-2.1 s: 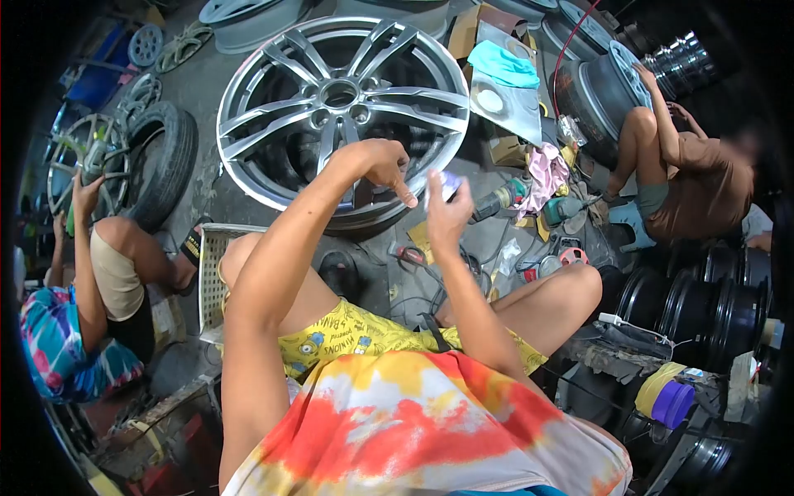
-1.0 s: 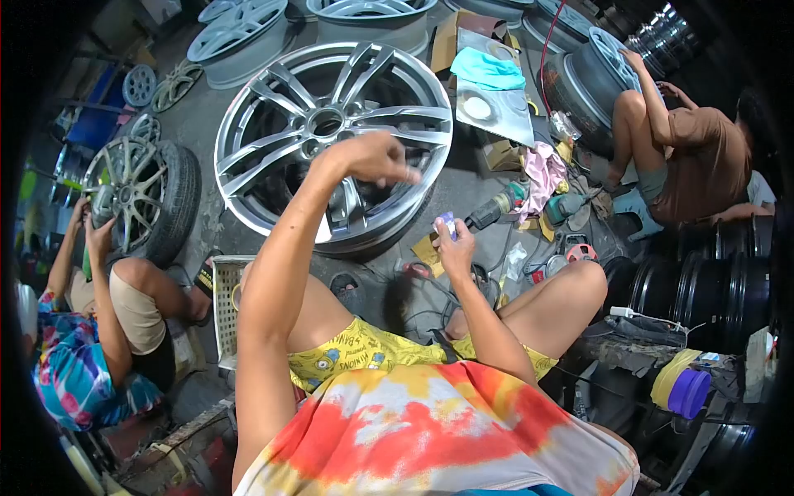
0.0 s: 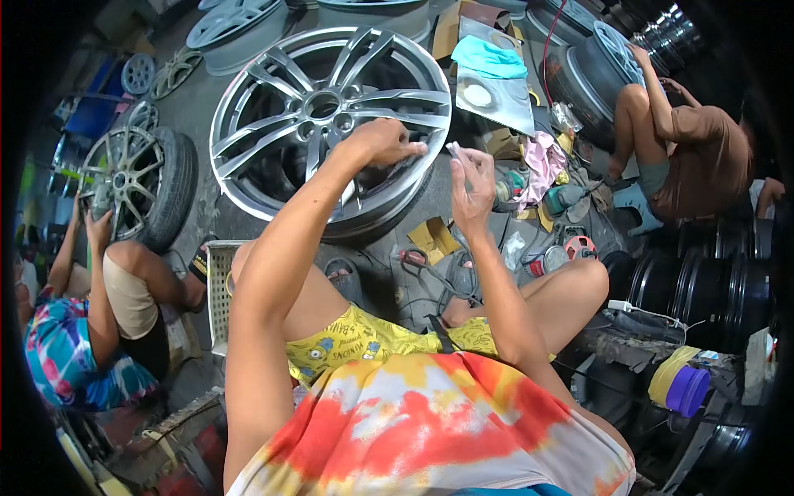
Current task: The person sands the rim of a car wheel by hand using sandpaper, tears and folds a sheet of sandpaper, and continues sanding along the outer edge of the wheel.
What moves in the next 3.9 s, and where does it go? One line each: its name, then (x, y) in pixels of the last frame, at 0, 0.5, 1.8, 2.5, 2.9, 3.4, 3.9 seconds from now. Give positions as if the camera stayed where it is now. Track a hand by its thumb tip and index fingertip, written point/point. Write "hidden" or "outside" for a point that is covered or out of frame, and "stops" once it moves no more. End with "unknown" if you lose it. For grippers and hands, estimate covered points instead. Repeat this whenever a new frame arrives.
small purple sandpaper piece: (454, 150) (443, 157) (418, 172) (431, 152) (421, 165) (415, 175) (429, 163)
left hand: (425, 149)/(397, 152) (393, 155)/(373, 159) stops
right hand: (455, 160)/(457, 142) (434, 164)/(435, 148) (425, 182)/(418, 169) (439, 164)/(433, 151) (430, 175)/(423, 164) (422, 184)/(416, 173) (428, 174)/(425, 156)

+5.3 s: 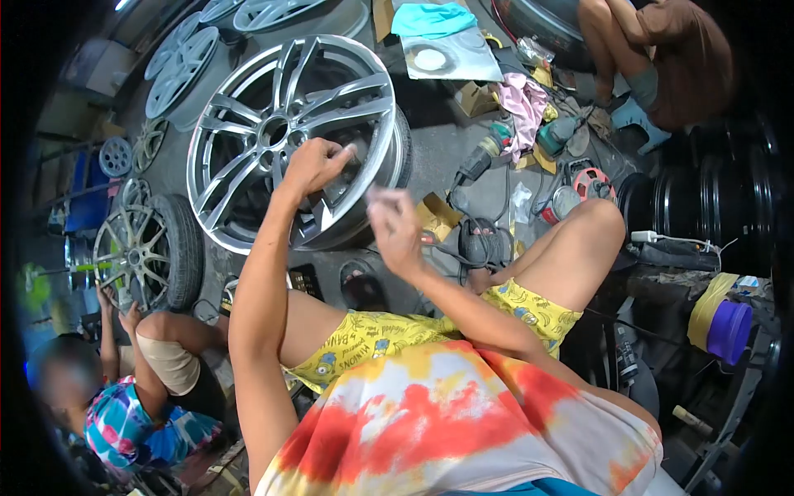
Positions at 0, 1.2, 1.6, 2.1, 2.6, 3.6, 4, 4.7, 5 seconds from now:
small purple sandpaper piece: (373, 195) hidden (403, 214) stops
dark sandpaper sheet with yellow backing: (437, 217) (439, 178) (452, 142) (444, 174) (440, 177) (441, 119) (430, 152) (437, 88) (394, 123)
left hand: (355, 147)/(335, 165) (379, 169)/(338, 173) (374, 120)/(357, 131) (456, 469)/(455, 440) outside (370, 218)/(353, 192) (371, 234)/(343, 181) (433, 168)/(425, 156) (410, 158)/(379, 90)
right hand: (375, 207)/(370, 191) (453, 178)/(456, 178) (472, 162)/(474, 148) (456, 179)/(460, 171) (456, 178)/(462, 176) (455, 117)/(465, 119) (440, 157)/(449, 154) (467, 81)/(472, 82) (398, 110)/(400, 93)

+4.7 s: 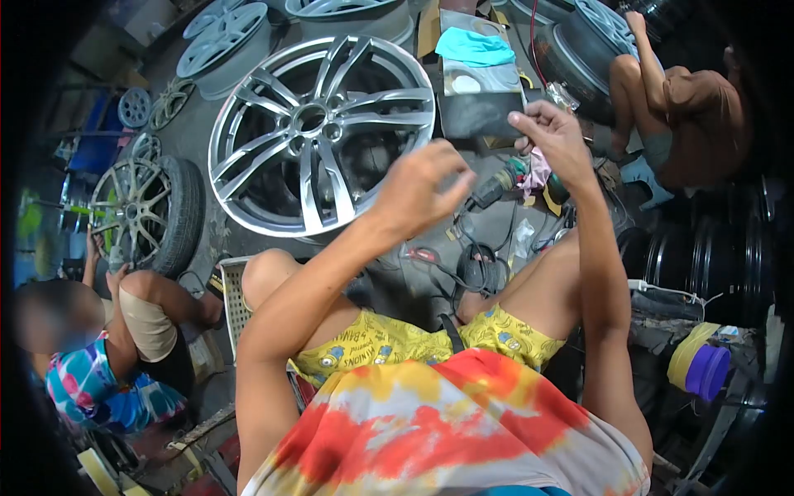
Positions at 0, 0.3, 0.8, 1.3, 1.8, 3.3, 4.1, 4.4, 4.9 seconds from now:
dark sandpaper sheet with yellow backing: (481, 115) (437, 137) (424, 147) (403, 201) (384, 175) (412, 129) (433, 128) (435, 138) (441, 109)
dark sandpaper strip: hidden hidden hidden hidden (439, 184) (438, 238) stops
left hand: (468, 186)/(462, 174) (448, 173)/(433, 104) (431, 149)/(412, 110) (421, 141)/(409, 158) (404, 118)/(399, 136) (386, 84)/(396, 96) (425, 126)/(420, 135) (419, 117)/(418, 129) (398, 102)/(407, 104)
right hand: (512, 115)/(514, 117) (448, 126)/(450, 112) (445, 125)/(444, 121) (427, 152)/(426, 160) (429, 136)/(441, 139) (426, 129)/(414, 117) (439, 112)/(450, 114) (440, 112)/(448, 110) (460, 105)/(447, 98)

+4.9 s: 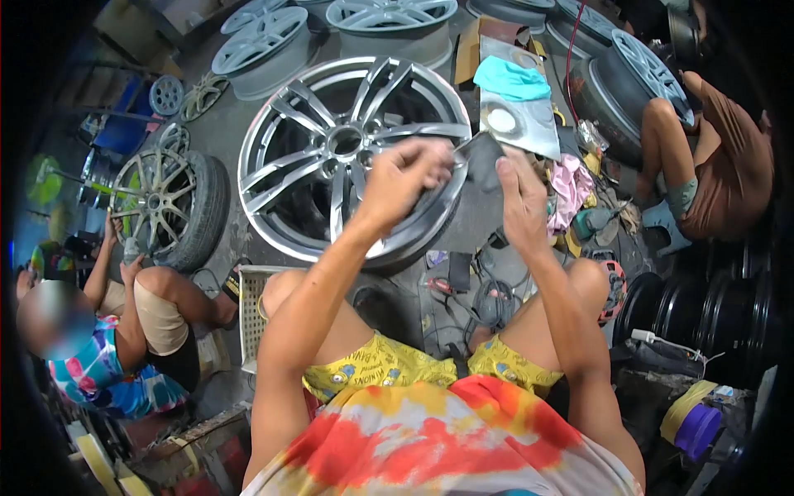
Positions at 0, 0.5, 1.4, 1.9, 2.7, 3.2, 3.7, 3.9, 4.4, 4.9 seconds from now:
dark sandpaper sheet with yellow backing: (481, 159) (420, 228) (430, 197) (404, 225) (441, 185) (435, 186) (412, 223) (427, 210) (429, 212) (444, 177)
left hand: (440, 147)/(448, 148) (340, 109)/(359, 107) (346, 124)/(362, 125) (349, 132)/(361, 134) (392, 165)/(384, 166) (394, 171)/(383, 171) (393, 171)/(382, 174) (390, 172)/(382, 171) (269, 98)/(243, 100) (266, 100)/(236, 100)
right hand: (501, 158)/(488, 146) (440, 244)/(427, 224) (444, 208)/(436, 197) (412, 235)/(414, 226) (447, 204)/(441, 185) (444, 207)/(440, 190) (423, 249)/(417, 229) (437, 234)/(432, 220) (434, 236)/(429, 214) (447, 200)/(444, 179)

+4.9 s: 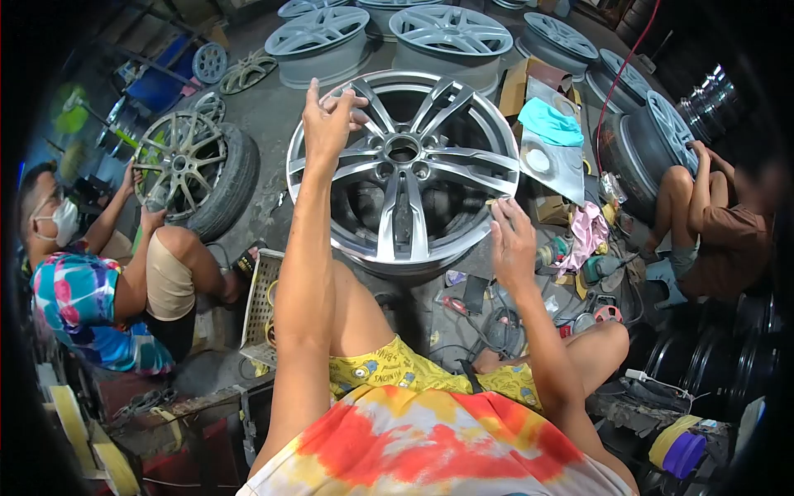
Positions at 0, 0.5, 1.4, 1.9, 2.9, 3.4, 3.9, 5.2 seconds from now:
dark sandpaper sheet with yellow backing: (496, 202) (465, 241) (498, 217) (492, 220) (508, 207) (498, 215) (464, 248) (499, 203)
left hand: (351, 89)/(313, 81) (453, 172)/(444, 171) (497, 88)/(486, 66) (483, 80)/(462, 63) (481, 136)/(470, 129) (478, 188)/(468, 166) (491, 195)/(478, 172) (492, 195)/(474, 172)
right hand: (495, 223)/(495, 204) (470, 264)/(465, 248) (501, 235)/(498, 218) (489, 239)/(488, 230) (499, 230)/(497, 218) (496, 238)/(495, 220) (474, 270)/(469, 256) (495, 218)/(496, 209)

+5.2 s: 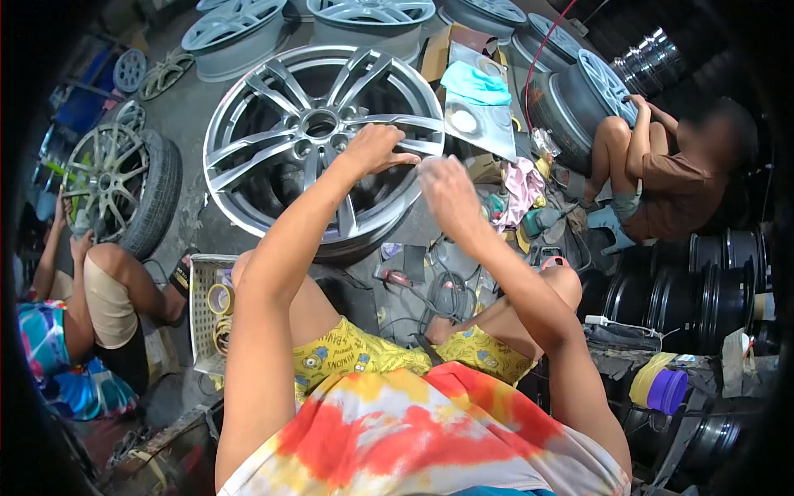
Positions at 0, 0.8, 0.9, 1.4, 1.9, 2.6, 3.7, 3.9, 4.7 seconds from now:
dark sandpaper sheet with yellow backing: (426, 165) (382, 211) (380, 209) (362, 221) (362, 221) (362, 225) (366, 218) (422, 166) (425, 164)
right hand: (423, 180)/(423, 171) (391, 231)/(384, 223) (393, 226)/(386, 217) (362, 241)/(359, 229) (360, 242)/(359, 223) (374, 243)/(366, 225) (377, 242)/(371, 231) (422, 183)/(417, 171) (423, 178)/(419, 169)

